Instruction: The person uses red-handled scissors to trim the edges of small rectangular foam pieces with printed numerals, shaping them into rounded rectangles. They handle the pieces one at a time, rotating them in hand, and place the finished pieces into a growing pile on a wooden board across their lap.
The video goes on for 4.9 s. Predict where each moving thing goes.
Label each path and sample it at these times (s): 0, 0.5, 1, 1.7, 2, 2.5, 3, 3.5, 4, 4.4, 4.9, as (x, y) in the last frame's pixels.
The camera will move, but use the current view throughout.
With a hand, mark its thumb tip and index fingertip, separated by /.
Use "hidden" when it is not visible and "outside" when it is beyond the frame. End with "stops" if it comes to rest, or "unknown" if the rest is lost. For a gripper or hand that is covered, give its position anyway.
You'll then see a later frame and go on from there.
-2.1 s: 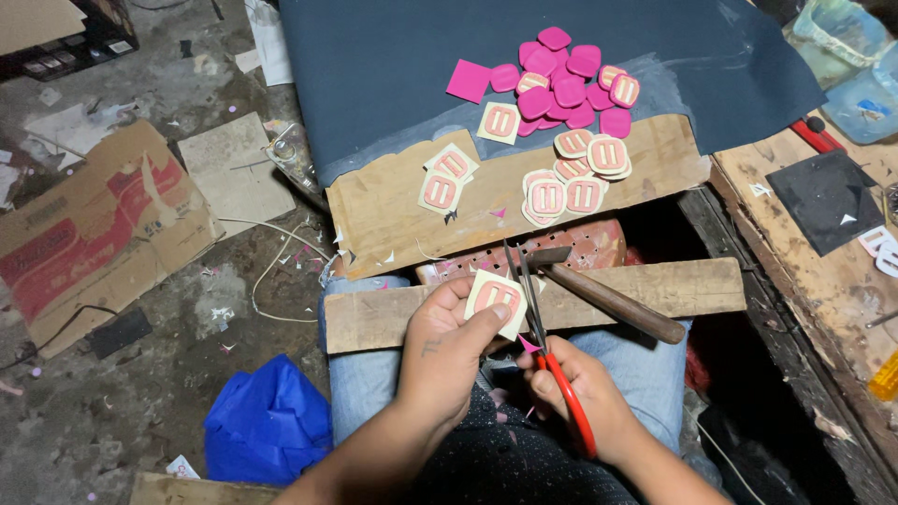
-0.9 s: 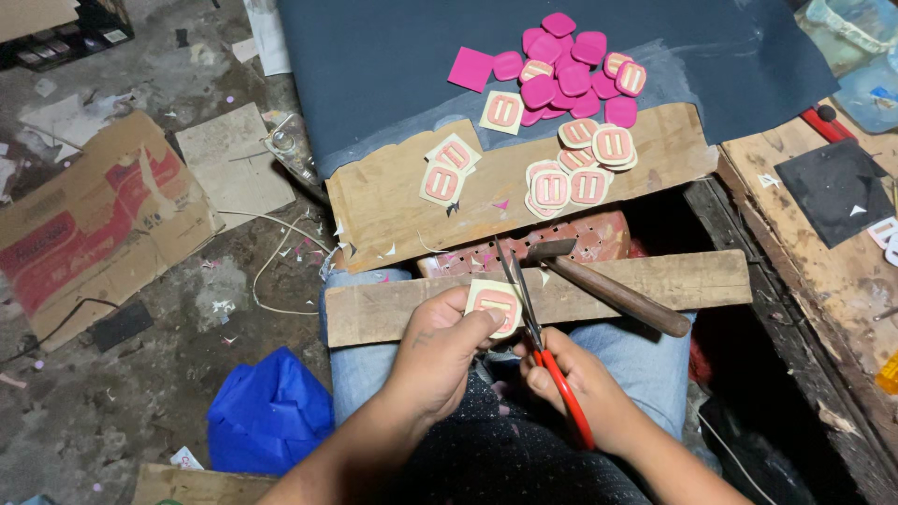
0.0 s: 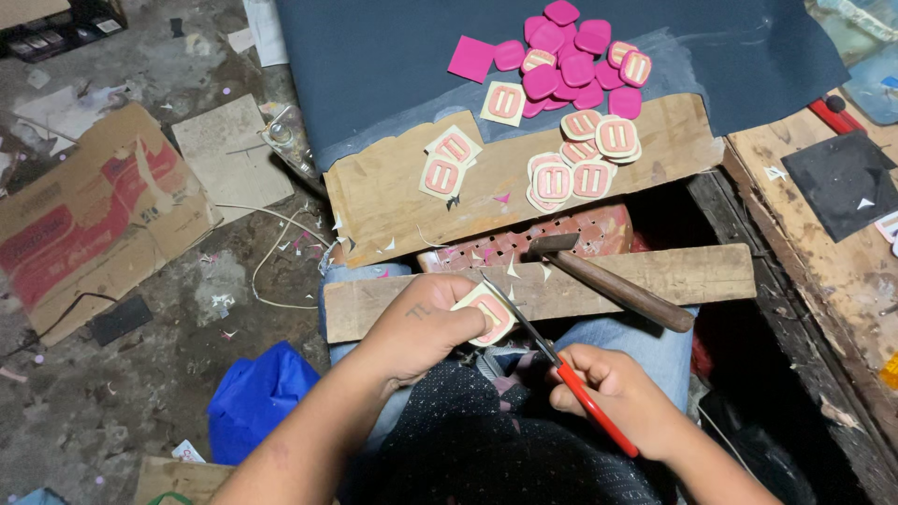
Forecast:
red-handled scissors: (558, 365) (550, 348) (542, 342) (560, 357) (566, 366) (545, 361) (544, 352) (560, 367) (570, 377) (580, 373) (569, 377)
cream foam piece with pink print: (485, 314) (490, 279) (493, 293) (489, 306) (486, 315) (476, 288) (491, 308) (484, 318) (481, 325) (493, 304) (510, 324)
left hand: (485, 321)/(504, 324) (488, 297)/(499, 283) (497, 296)/(510, 292) (497, 315)/(511, 313) (492, 324)/(506, 322) (484, 291)/(494, 283) (498, 309)/(510, 304) (494, 324)/(508, 320) (489, 336)/(501, 331) (499, 320)/(504, 302) (516, 338)/(524, 330)
right hand: (551, 399)/(563, 392) (541, 376)/(537, 374) (532, 368)/(522, 356) (553, 388)/(557, 382) (560, 400)/(565, 393) (534, 395)/(536, 382) (534, 380)/(525, 369) (553, 403)/(563, 395) (569, 413)/(579, 408) (570, 404)/(569, 394) (560, 410)/(560, 398)

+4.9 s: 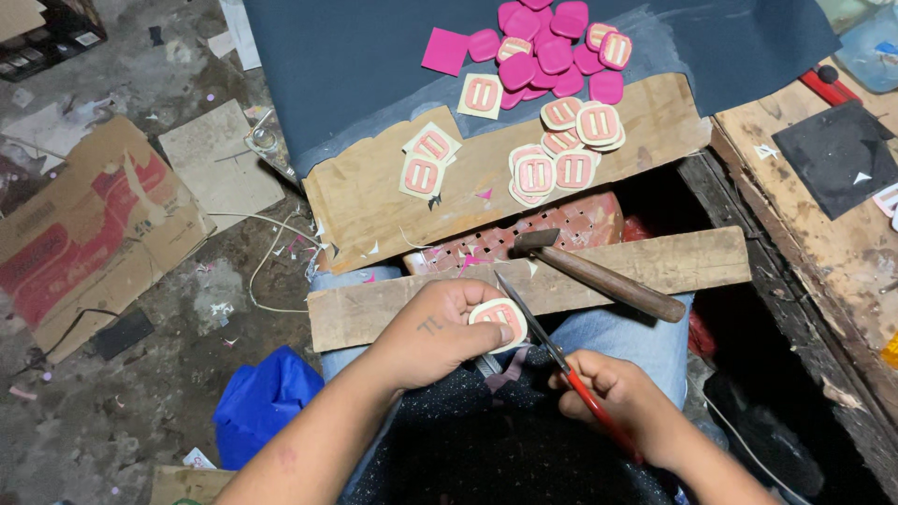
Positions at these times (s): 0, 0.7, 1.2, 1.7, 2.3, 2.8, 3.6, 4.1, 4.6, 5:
red-handled scissors: (567, 370) (573, 371) (650, 262) (549, 215) (549, 209) (516, 267) (489, 281) (495, 255) (478, 273) (487, 280)
cream foam piece with pink print: (498, 324) (493, 325) (546, 172) (543, 151) stops
cream foam piece with pink print: (421, 175) (421, 175) (421, 175) (416, 174) (411, 172) (429, 236) (414, 257) (382, 247) (409, 266) (411, 255)
wooden-handled hammer: (602, 278) (602, 278) (567, 263) (543, 278) (533, 263) (544, 233) stops
left hand: (507, 336)/(516, 328) (503, 336)/(513, 325) (540, 176)/(544, 154) (450, 171)/(426, 126) (431, 179)/(405, 127) (430, 230)/(435, 226) (426, 243)/(423, 223) (402, 238)/(391, 219) (422, 257)/(412, 235) (427, 250)/(415, 220)
right hand: (559, 404)/(558, 392) (572, 401)/(570, 399) (637, 295)/(616, 287) (539, 257)/(582, 233) (543, 255)/(555, 234) (510, 297)/(501, 296) (487, 306)/(486, 315) (497, 281)/(517, 294) (476, 300)/(463, 295) (479, 312)/(493, 309)

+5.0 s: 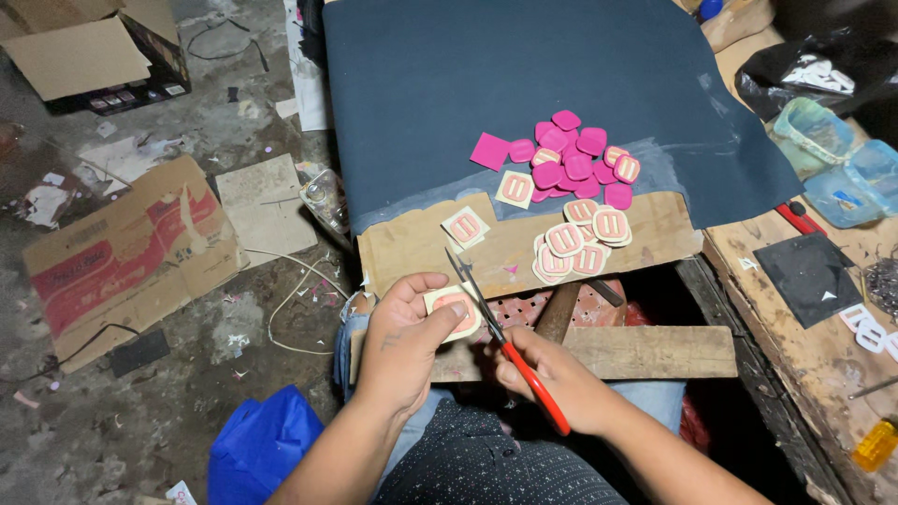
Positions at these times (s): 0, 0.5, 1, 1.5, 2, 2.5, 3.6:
red-handled scissors: (504, 342) (518, 340) (534, 352) (533, 348) (537, 333) (545, 334) (543, 345)
cream foam piece with pink print: (452, 311) (463, 290) (474, 303) (477, 286) (486, 289) (496, 298) (500, 301)
left hand: (457, 309)/(449, 282) (464, 290)/(453, 263) (476, 303)/(468, 266) (487, 282)/(494, 273) (496, 286)/(507, 279) (507, 300)/(519, 294) (512, 309)/(521, 294)
right hand: (494, 370)/(506, 370) (513, 364)/(507, 364) (530, 382)/(531, 381) (526, 371)/(521, 373) (529, 357)/(524, 362) (539, 355)/(536, 363) (534, 368)/(525, 363)

